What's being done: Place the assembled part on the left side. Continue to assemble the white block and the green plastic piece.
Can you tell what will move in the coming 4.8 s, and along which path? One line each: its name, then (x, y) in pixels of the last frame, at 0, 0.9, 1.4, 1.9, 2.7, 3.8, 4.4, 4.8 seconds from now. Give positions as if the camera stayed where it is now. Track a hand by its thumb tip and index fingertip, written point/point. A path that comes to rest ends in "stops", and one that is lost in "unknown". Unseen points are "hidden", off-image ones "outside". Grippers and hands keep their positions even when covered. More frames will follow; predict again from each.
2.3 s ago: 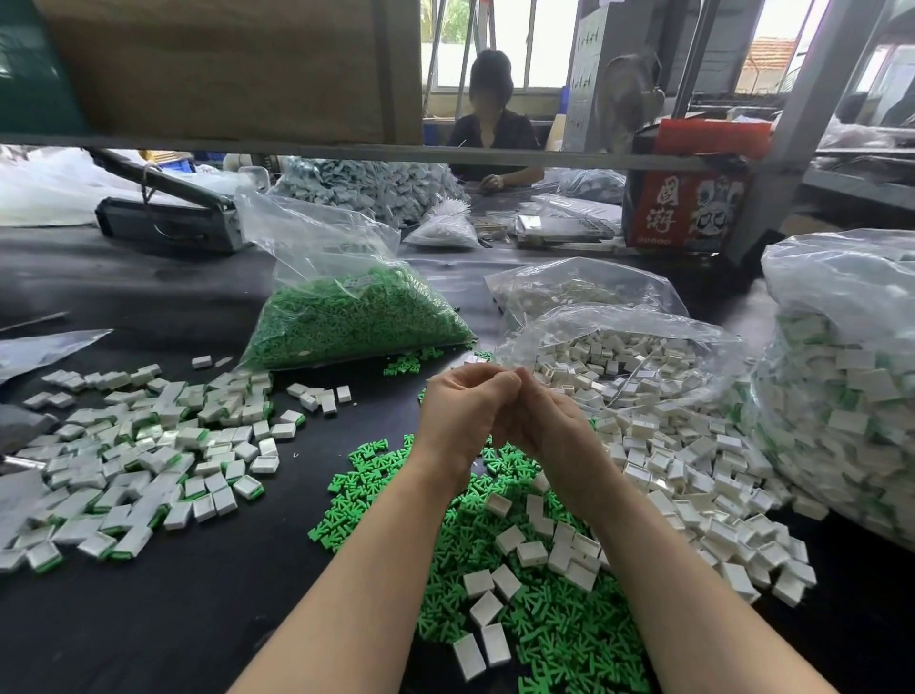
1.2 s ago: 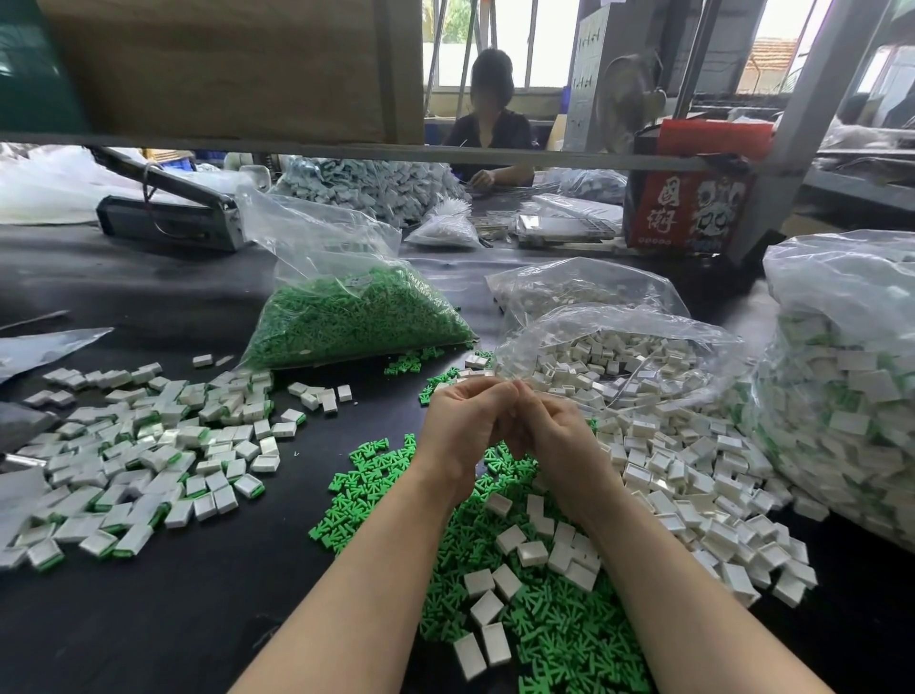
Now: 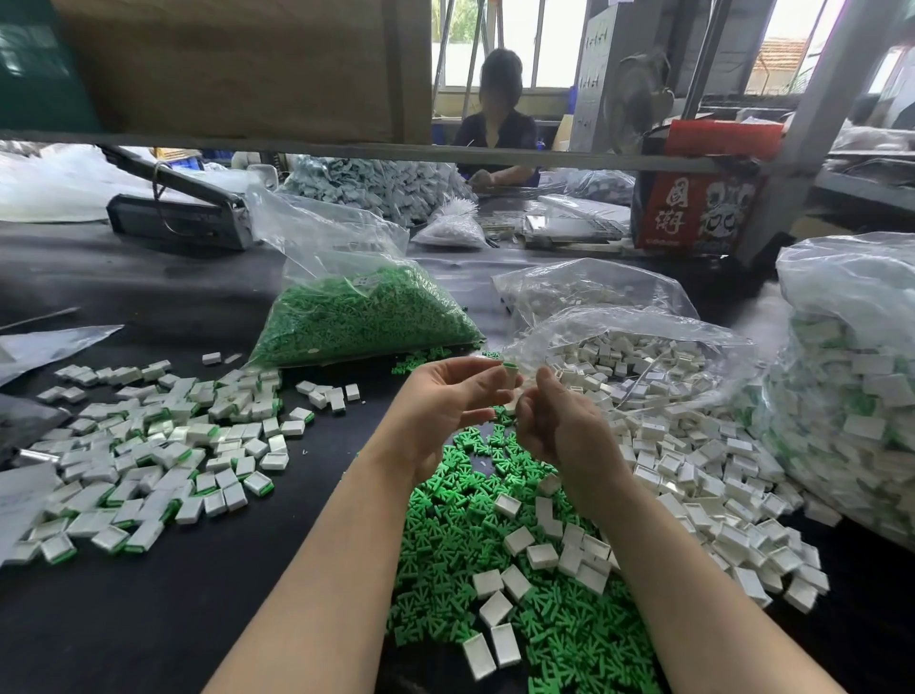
white and green assembled part: (516, 384) (513, 397) (514, 405) hidden hidden hidden hidden hidden
left hand: (516, 374)/(519, 373) (499, 396)/(516, 389) (495, 403)/(519, 404) (334, 394)/(339, 395) (470, 419)/(474, 416) (499, 391)/(495, 383) (486, 381)/(481, 380) (504, 382)/(509, 375)
right hand: (535, 370)/(525, 417) (512, 403)/(512, 413) (517, 407)/(513, 417) (530, 408)/(524, 407) (585, 429)/(565, 413) (468, 478)/(469, 456) (505, 421)/(510, 416) (524, 384)/(522, 371)

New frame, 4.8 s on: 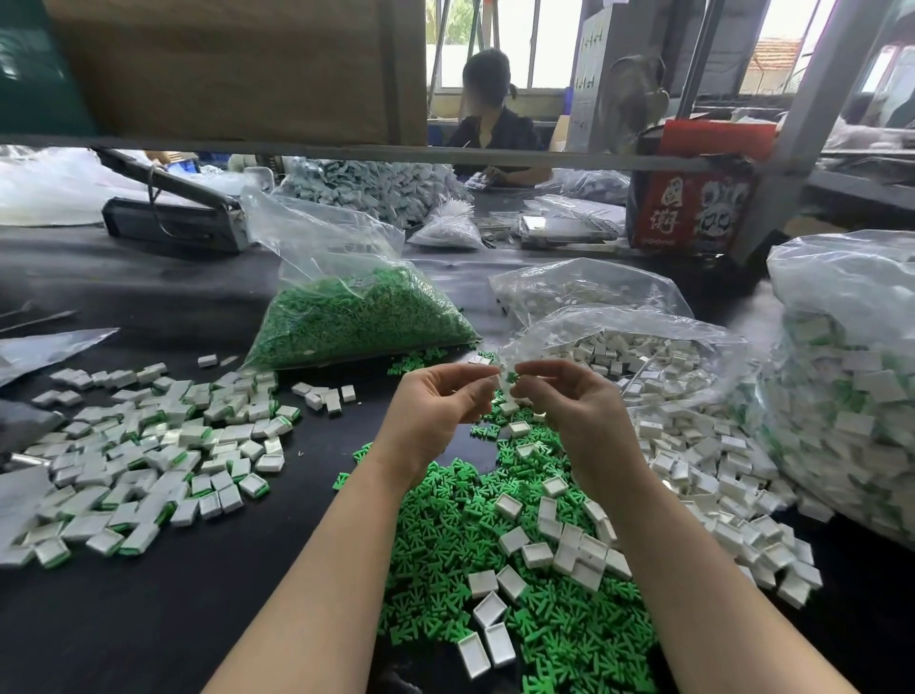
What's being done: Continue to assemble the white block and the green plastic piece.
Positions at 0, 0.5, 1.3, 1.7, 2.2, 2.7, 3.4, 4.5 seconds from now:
small white block: (499, 375) (502, 380) (503, 405) (505, 411) (509, 413) (503, 411) hidden hidden
left hand: (498, 382)/(504, 375) (498, 386)/(506, 377) (495, 402)/(495, 424) (500, 409)/(493, 432) (503, 406)/(501, 428) (502, 412)/(506, 433) (499, 412)/(512, 439) (502, 417)/(523, 434)
right hand: (518, 384)/(517, 371) (510, 389)/(509, 373) (510, 395)/(507, 427) (514, 403)/(515, 432) (515, 397)/(516, 428) (510, 405)/(511, 435) (495, 401)/(498, 444) (504, 400)/(499, 449)

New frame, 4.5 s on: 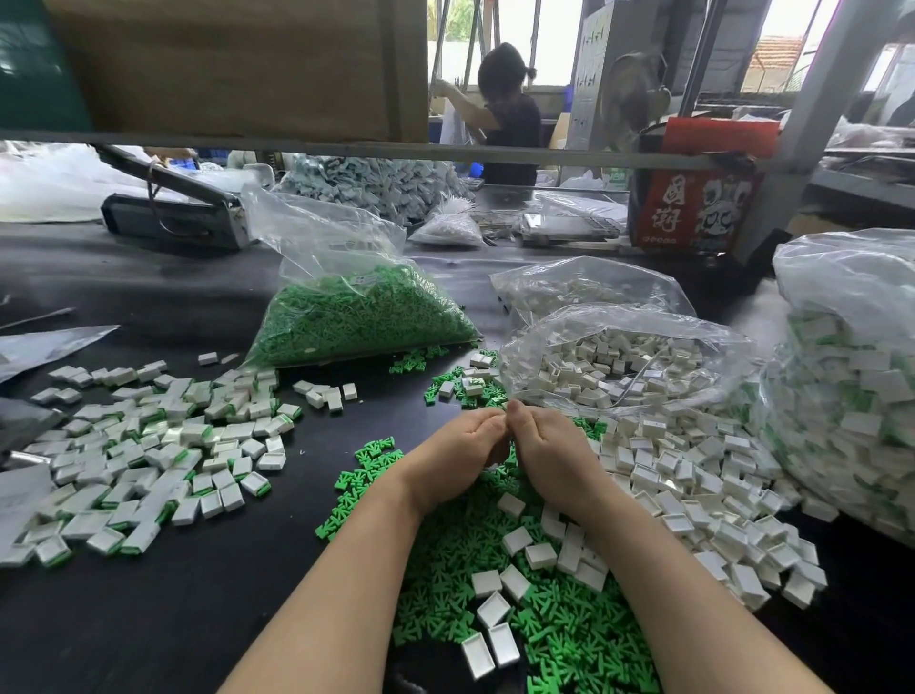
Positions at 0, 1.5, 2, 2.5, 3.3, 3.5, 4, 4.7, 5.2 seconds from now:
small white block: hidden (509, 416) (499, 412) (508, 416) hidden hidden hidden (517, 407) (524, 387)
green plastic piece: hidden hidden hidden hidden hidden hidden hidden (526, 401) (534, 381)
left hand: (505, 416)/(526, 433) (510, 421)/(504, 442) (497, 409)/(482, 436) (509, 415)/(497, 443) (512, 418)/(515, 443) (515, 420)/(520, 443) (508, 420)/(538, 436) (514, 406)/(526, 431) (524, 390)/(540, 392)
right hand: (507, 398)/(501, 448) (511, 404)/(524, 442) (539, 392)/(554, 431) (516, 397)/(531, 436) (501, 403)/(495, 451) (503, 403)/(505, 454) (504, 404)/(509, 453) (531, 380)/(517, 431) (552, 355)/(491, 415)

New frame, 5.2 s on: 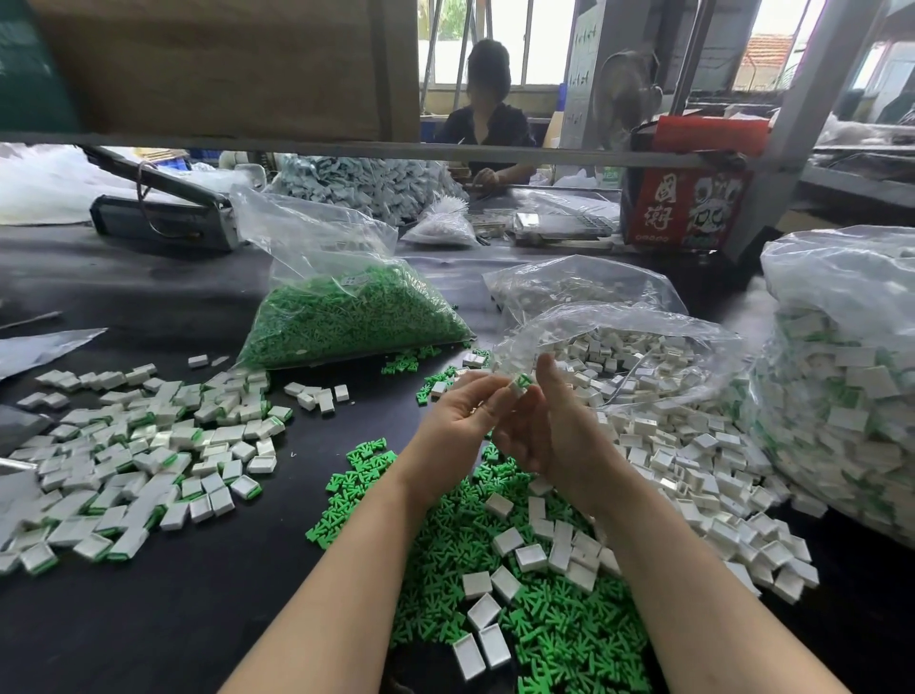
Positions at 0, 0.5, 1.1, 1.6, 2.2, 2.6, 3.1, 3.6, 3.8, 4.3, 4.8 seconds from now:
left hand: (515, 390)/(531, 392) (526, 394)/(538, 395) (516, 398)/(535, 396) (512, 395)/(530, 389) (519, 385)/(534, 393) (514, 382)/(530, 390) (508, 381)/(513, 397) (529, 382)/(545, 385) (529, 386)/(544, 386) (526, 389)/(542, 389) (521, 383)/(533, 379)
right hand: (542, 355)/(483, 415) (529, 356)/(481, 401) (521, 364)/(512, 421) (516, 368)/(508, 422) (528, 363)/(512, 416) (523, 364)/(507, 409) (507, 366)/(482, 407) (505, 374)/(491, 409) (505, 375)/(487, 407) (501, 379)/(489, 414) (535, 361)/(506, 396)

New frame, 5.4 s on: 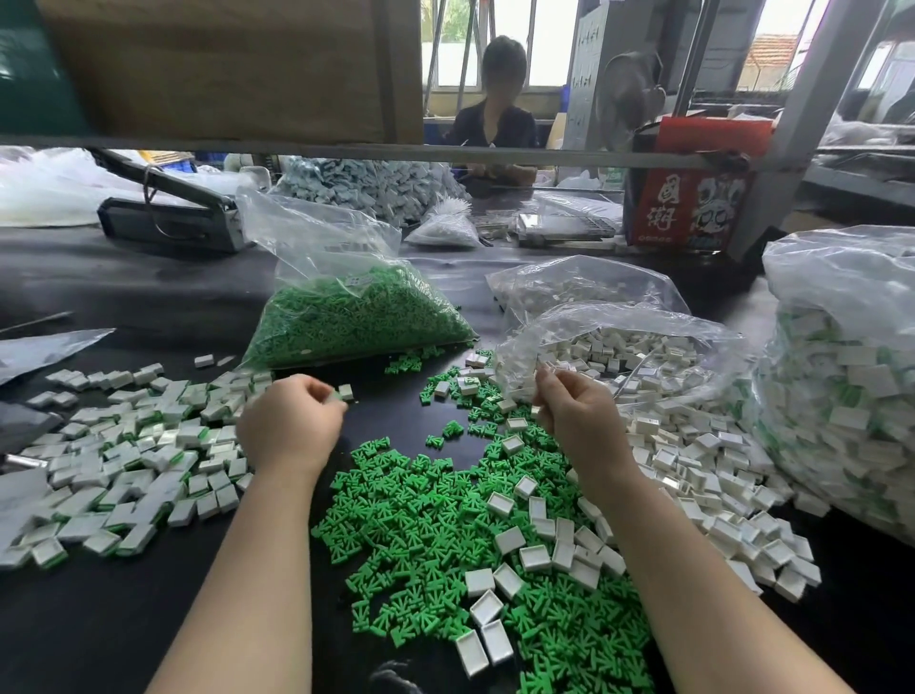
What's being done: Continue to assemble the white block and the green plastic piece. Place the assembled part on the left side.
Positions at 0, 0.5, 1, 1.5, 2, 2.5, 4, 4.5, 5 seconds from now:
small white block: hidden hidden hidden (483, 363) (479, 363) (499, 374) (506, 399) (507, 398) (497, 392)
left hand: (340, 396)/(330, 398) (314, 393)/(312, 380) (511, 409)/(504, 408) (480, 372)/(490, 360) (473, 365)/(478, 364) (500, 378)/(506, 372) (499, 404)/(510, 396) (500, 402)/(508, 395) (494, 392)/(499, 389)
right hand: (539, 371)/(532, 404) (500, 440)/(488, 428) (495, 412)/(491, 398) (489, 450)/(490, 441) (513, 381)/(515, 367) (515, 379)/(513, 369) (510, 399)/(516, 422) (511, 397)/(516, 416) (526, 385)/(513, 378)

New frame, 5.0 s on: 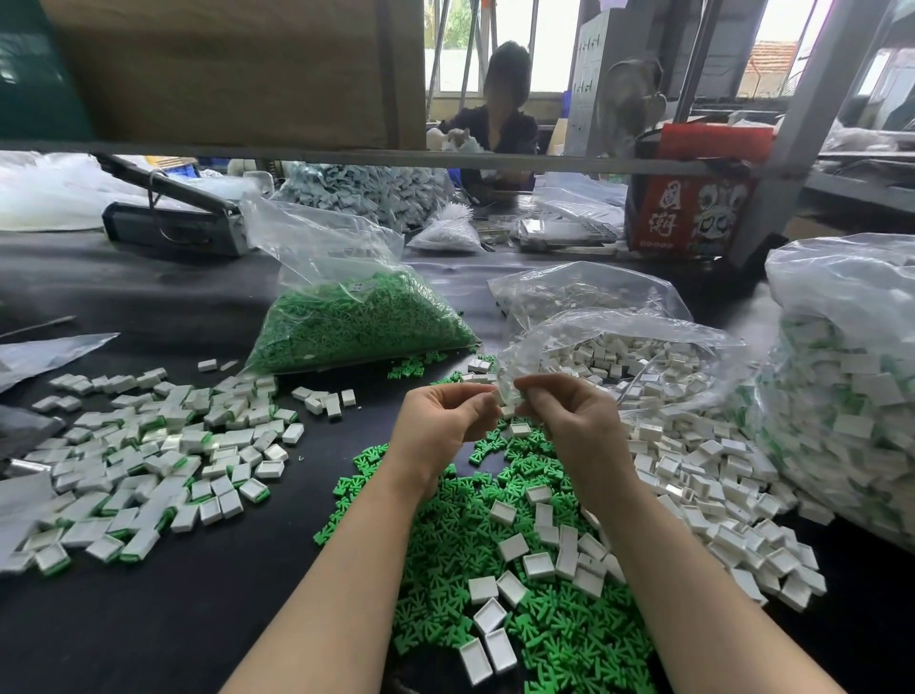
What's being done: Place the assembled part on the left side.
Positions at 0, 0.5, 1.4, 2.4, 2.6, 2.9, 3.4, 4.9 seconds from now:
small white block: (500, 398) (510, 399) (518, 399) (526, 395) (527, 391) (527, 388) hidden hidden
left hand: (497, 398)/(503, 395) (505, 402)/(510, 401) (513, 403)/(519, 400) (523, 399)/(534, 397) (525, 400)/(535, 394) (523, 394)/(531, 389) (512, 391)/(523, 395) (515, 393)/(517, 401)
right hand: (529, 391)/(517, 384) (521, 394)/(525, 392) (531, 391)/(523, 415) (534, 371)/(489, 427) (537, 370)/(491, 414) (537, 370)/(491, 409) (526, 375)/(485, 405) (525, 372)/(491, 418)

